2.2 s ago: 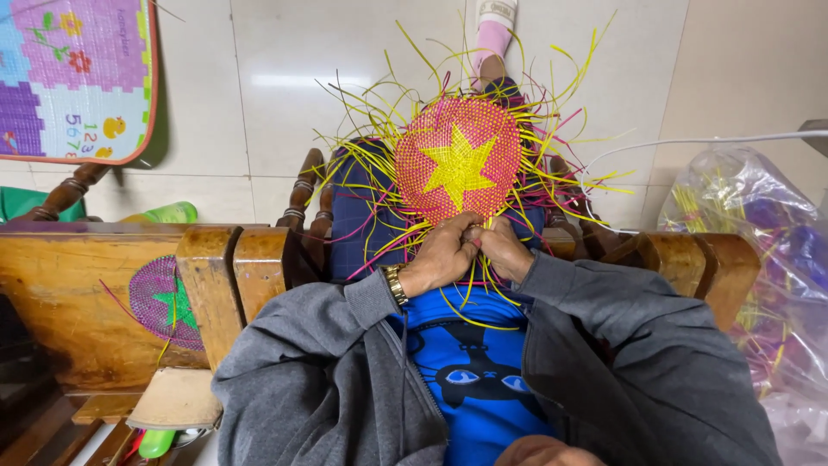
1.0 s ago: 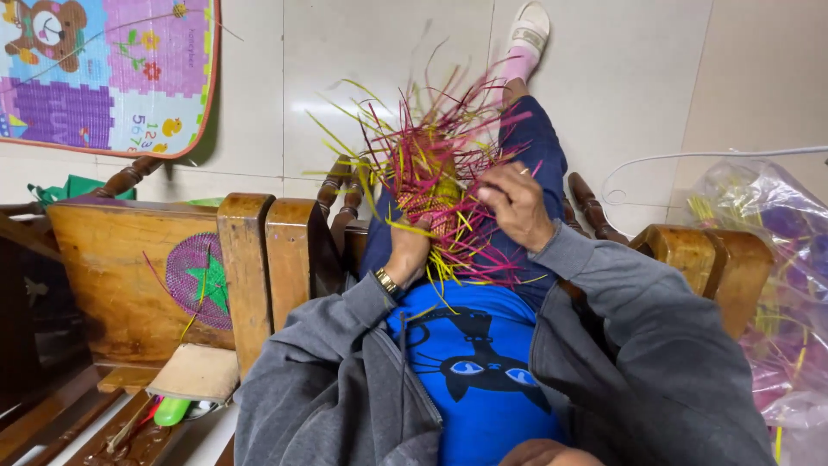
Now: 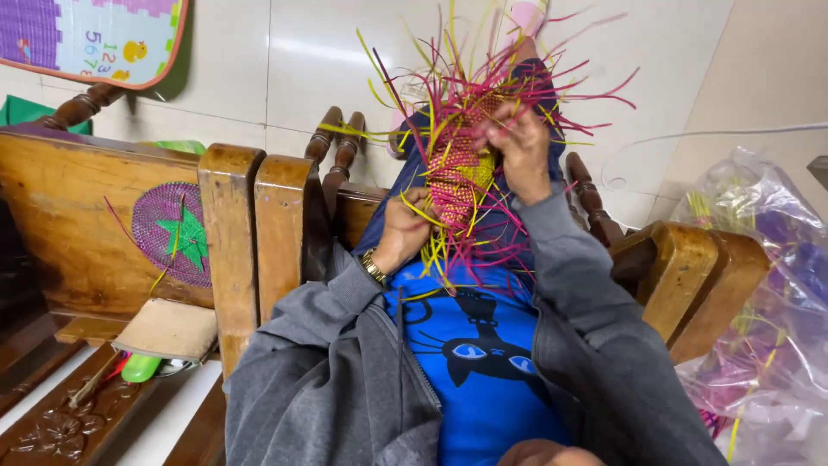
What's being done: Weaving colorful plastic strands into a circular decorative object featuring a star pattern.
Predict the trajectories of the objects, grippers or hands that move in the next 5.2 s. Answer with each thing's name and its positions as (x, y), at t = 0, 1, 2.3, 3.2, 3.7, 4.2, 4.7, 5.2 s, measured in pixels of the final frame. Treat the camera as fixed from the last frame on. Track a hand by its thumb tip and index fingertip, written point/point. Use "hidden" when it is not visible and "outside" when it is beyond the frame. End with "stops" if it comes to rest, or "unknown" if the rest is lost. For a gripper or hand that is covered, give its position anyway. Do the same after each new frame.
pink woven disc with yellow star and loose strands: (462, 162) (467, 155) (468, 148) (472, 146) (471, 146) (476, 146) (480, 144) (482, 154)
left hand: (442, 204)/(438, 195) (425, 201)/(434, 195) (435, 191)/(443, 187) (439, 186)/(446, 184) (435, 186)/(444, 184) (446, 193)/(450, 186) (449, 193)/(450, 182) (443, 183)/(449, 188)
right hand: (487, 129)/(493, 114) (443, 217)/(448, 211) (458, 191)/(458, 175) (446, 198)/(442, 195) (457, 200)/(448, 208) (454, 191)/(446, 181) (454, 190)/(440, 181) (422, 273)/(424, 272)

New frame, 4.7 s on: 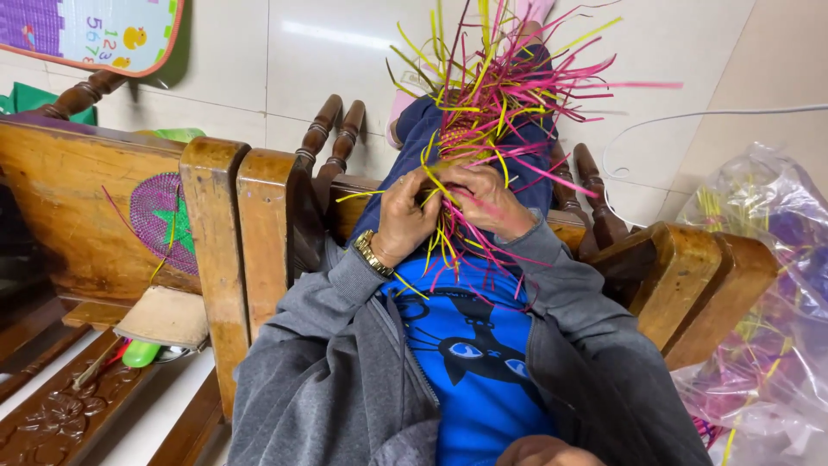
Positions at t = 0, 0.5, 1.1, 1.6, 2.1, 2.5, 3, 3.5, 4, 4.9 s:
left hand: (436, 189)/(436, 177) (432, 177)/(438, 182) (427, 175)/(438, 177) (427, 180)/(438, 183) (427, 180)/(438, 185) (435, 184)/(442, 185) (427, 172)/(429, 172) (433, 181)/(442, 181) (443, 183)/(444, 179) (429, 173)/(433, 165)
right hand: (441, 186)/(425, 176) (404, 272)/(406, 270) (436, 181)/(428, 169) (440, 162)/(440, 166) (444, 186)/(438, 187) (448, 181)/(446, 181) (441, 180)/(442, 176) (444, 190)/(446, 188) (454, 187)/(450, 183) (440, 179)/(438, 175)

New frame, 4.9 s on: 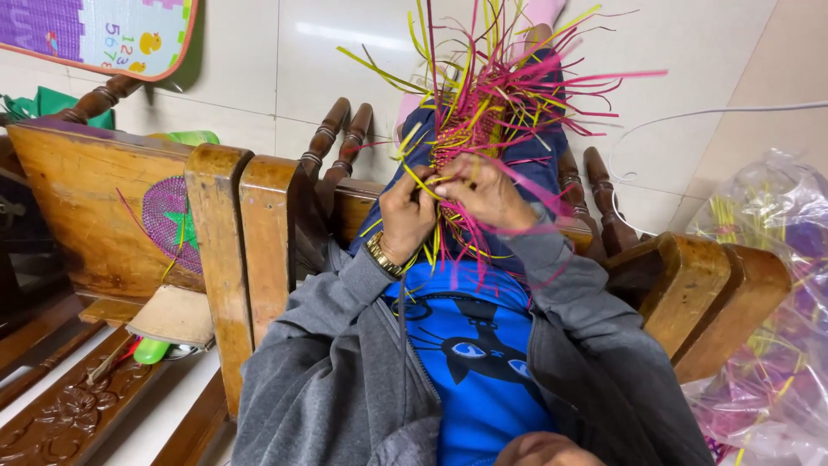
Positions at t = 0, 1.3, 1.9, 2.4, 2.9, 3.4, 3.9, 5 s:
left hand: (429, 180)/(433, 172) (423, 183)/(433, 185) (426, 180)/(435, 178) (429, 181)/(438, 181) (430, 180)/(438, 182) (425, 180)/(435, 190) (431, 174)/(433, 172) (431, 177)/(437, 173)
right hand: (439, 186)/(438, 183) (433, 161)/(429, 165) (427, 174)/(422, 168) (431, 179)/(433, 181) (444, 183)/(437, 179) (443, 194)/(435, 187) (442, 175)/(439, 173) (432, 191)/(434, 191)

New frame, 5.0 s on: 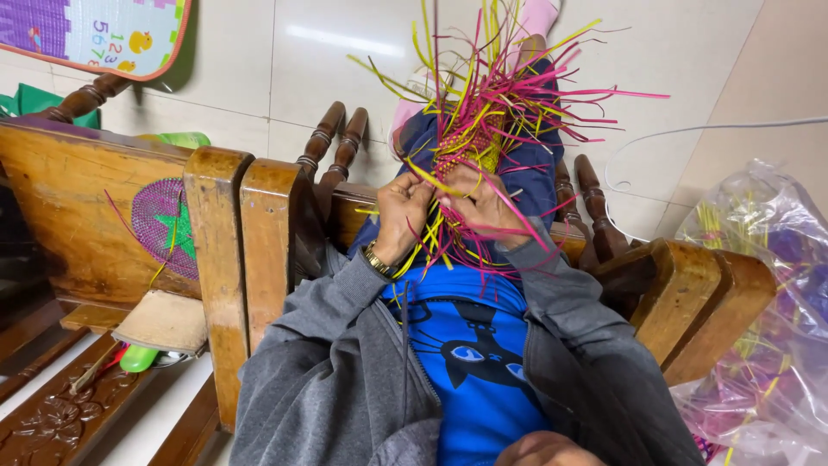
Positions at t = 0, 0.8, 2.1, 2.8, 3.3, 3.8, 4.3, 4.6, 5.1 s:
right hand: (436, 196)/(437, 196) (429, 224)/(419, 227) (433, 180)/(433, 181) (437, 176)/(433, 171) (435, 174)/(428, 170) (437, 166)/(439, 166) (441, 185)/(437, 189) (454, 185)/(444, 173) (428, 195)/(430, 197)

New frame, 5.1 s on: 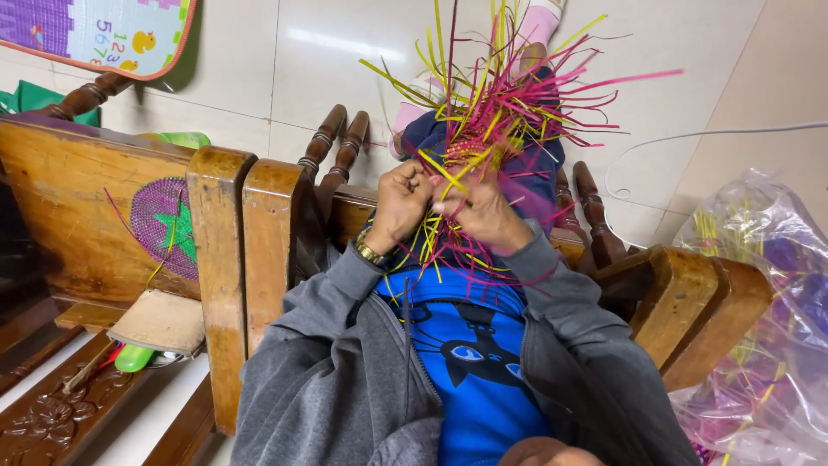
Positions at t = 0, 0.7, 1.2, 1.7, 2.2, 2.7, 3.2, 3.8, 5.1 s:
left hand: (433, 179)/(432, 178) (426, 182)/(433, 185) (422, 178)/(421, 188) (414, 176)/(418, 182) (420, 173)/(424, 185) (425, 179)/(432, 186) (430, 182)/(433, 183) stops
right hand: (431, 198)/(432, 200) (440, 192)/(434, 184) (443, 207)/(428, 210) (426, 191)/(433, 183) (452, 173)/(447, 174) (480, 157)/(479, 163) (437, 177)/(432, 169) (455, 172)/(455, 171) (443, 174)/(437, 166)

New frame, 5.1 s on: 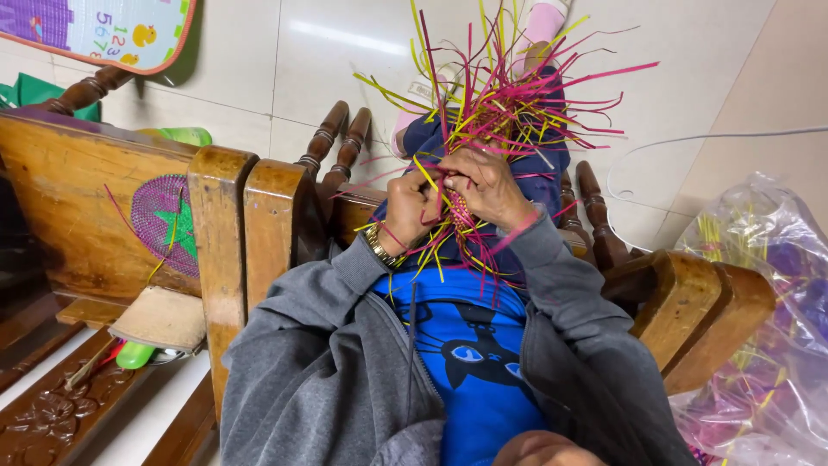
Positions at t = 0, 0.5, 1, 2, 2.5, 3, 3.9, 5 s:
left hand: (438, 182)/(443, 179) (434, 179)/(430, 195) (434, 185)/(441, 186) (449, 187)/(452, 180) (441, 180)/(449, 175) (442, 182)/(443, 178) (437, 185)/(442, 180) (418, 173)/(424, 178)
right hand: (446, 177)/(440, 168) (458, 192)/(447, 198) (451, 183)/(449, 177) (451, 182)/(446, 175) (445, 184)/(444, 173) (448, 177)/(436, 178) (422, 178)/(424, 176) (427, 181)/(427, 182)

